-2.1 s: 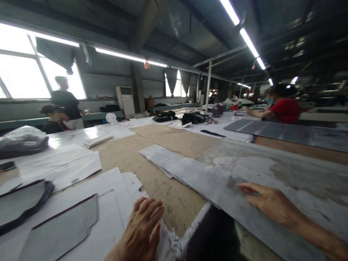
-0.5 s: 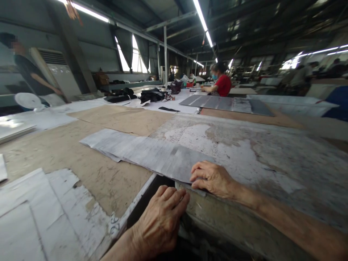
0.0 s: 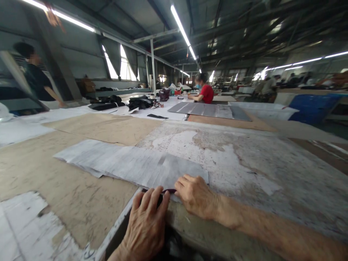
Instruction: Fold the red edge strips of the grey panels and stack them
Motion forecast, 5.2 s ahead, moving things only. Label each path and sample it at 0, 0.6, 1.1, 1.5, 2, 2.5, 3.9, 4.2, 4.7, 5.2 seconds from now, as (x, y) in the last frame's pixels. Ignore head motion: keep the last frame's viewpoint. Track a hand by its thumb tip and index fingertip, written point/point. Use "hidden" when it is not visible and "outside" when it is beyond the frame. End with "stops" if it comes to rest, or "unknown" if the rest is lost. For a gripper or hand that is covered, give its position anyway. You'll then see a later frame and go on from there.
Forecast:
grey panel with dark red underside: (184, 176) (190, 159) (54, 251) hidden hidden hidden hidden hidden hidden hidden
left hand: (162, 211)/(171, 193) (161, 212)/(173, 198) (170, 218)/(163, 184) outside unknown
right hand: (178, 192)/(178, 193) (188, 152)/(190, 148) unknown

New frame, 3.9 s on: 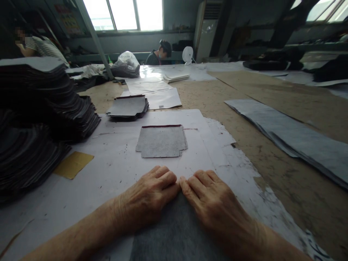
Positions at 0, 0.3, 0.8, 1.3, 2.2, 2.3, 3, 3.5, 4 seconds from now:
grey panel with dark red underside: (177, 228) (172, 225) (165, 198) (171, 201) (168, 217) (167, 217) (176, 232) (193, 227) (195, 222)
left hand: (169, 189)/(177, 196) (151, 187)/(169, 184) (155, 188)/(166, 185) (140, 184)/(154, 186) (130, 217)/(148, 206) (129, 218)/(148, 206) (124, 214)/(148, 204) (202, 185)/(211, 179) (198, 189)/(216, 185)
right hand: (191, 190)/(182, 191) (189, 191)/(180, 190) (181, 183)/(175, 184) (175, 190)/(164, 185) (176, 193)/(148, 181) (176, 192)/(148, 182) (220, 202)/(203, 194) (240, 211)/(221, 191) (235, 210)/(215, 188)

